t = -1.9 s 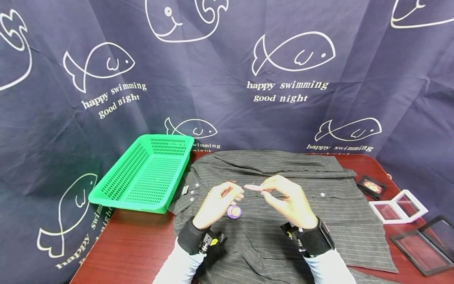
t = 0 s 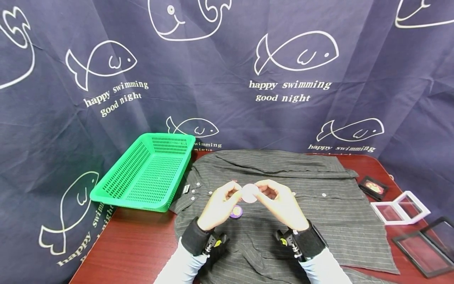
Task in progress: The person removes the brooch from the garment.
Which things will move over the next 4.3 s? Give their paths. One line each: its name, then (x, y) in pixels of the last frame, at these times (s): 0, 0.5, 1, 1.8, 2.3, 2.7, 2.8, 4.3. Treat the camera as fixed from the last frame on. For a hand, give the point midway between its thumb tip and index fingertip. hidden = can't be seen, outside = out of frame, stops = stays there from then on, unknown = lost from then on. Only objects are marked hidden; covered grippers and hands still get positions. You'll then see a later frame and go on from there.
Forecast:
left hand: (249, 195) (249, 197) (249, 198) (250, 199) (249, 199) (249, 199) (249, 199) (239, 192)

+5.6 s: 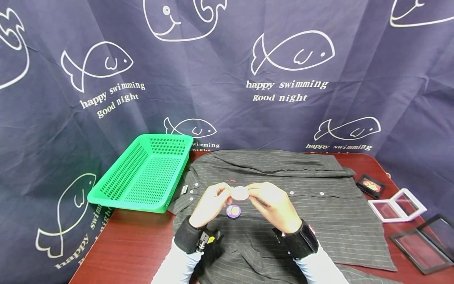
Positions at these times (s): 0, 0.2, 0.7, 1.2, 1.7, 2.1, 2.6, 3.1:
red round badge with white back: (240, 193) (241, 192) (252, 183) (261, 178) (277, 177) (294, 181) (326, 176) (365, 187)
left hand: (238, 195) (238, 194) (238, 186) (233, 193) (228, 211) (227, 221) stops
right hand: (251, 195) (253, 195) (264, 187) (273, 182) (288, 183) (305, 186) (337, 183) (374, 191)

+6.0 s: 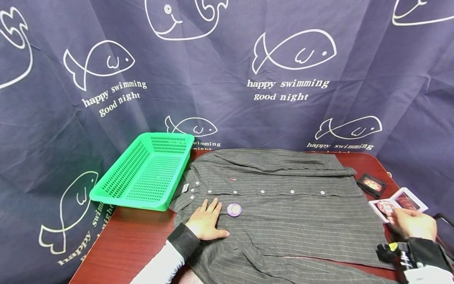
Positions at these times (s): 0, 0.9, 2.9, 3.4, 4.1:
white hinged display case: (398, 205) (395, 206) (391, 206) (382, 208) (382, 208)
right hand: (401, 215) (417, 190) (407, 199) (394, 206) (394, 205)

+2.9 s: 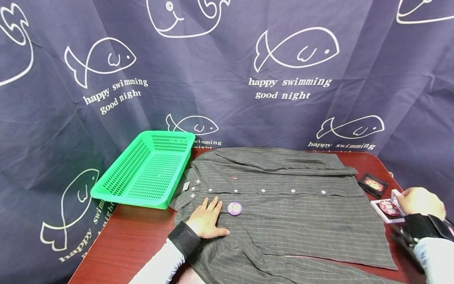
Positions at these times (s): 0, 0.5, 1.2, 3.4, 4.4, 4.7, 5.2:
white hinged display case: (393, 206) (384, 208) (383, 208) (394, 211) stops
right hand: (409, 199) (396, 206) (396, 205) (269, 187) (246, 207) stops

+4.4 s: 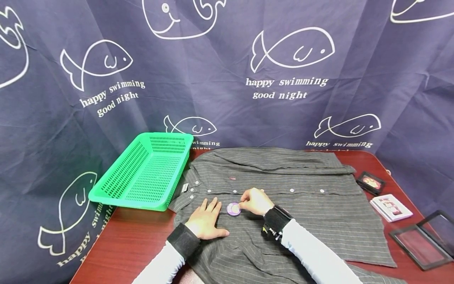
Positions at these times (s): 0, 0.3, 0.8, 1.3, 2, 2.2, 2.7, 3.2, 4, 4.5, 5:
right hand: (245, 207) (244, 209) (244, 208) (244, 208) (243, 207) (242, 207) (240, 209) (241, 214) (243, 218) stops

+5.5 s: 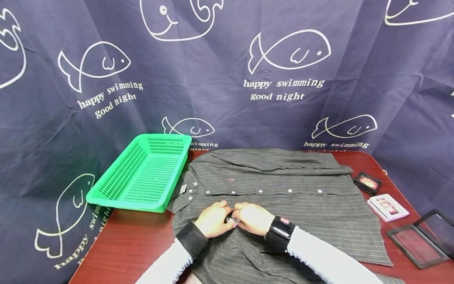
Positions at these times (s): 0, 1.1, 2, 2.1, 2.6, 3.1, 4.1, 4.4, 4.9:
right hand: (241, 223) (239, 225) (240, 226) (240, 226) (240, 225) (242, 225) (242, 217) stops

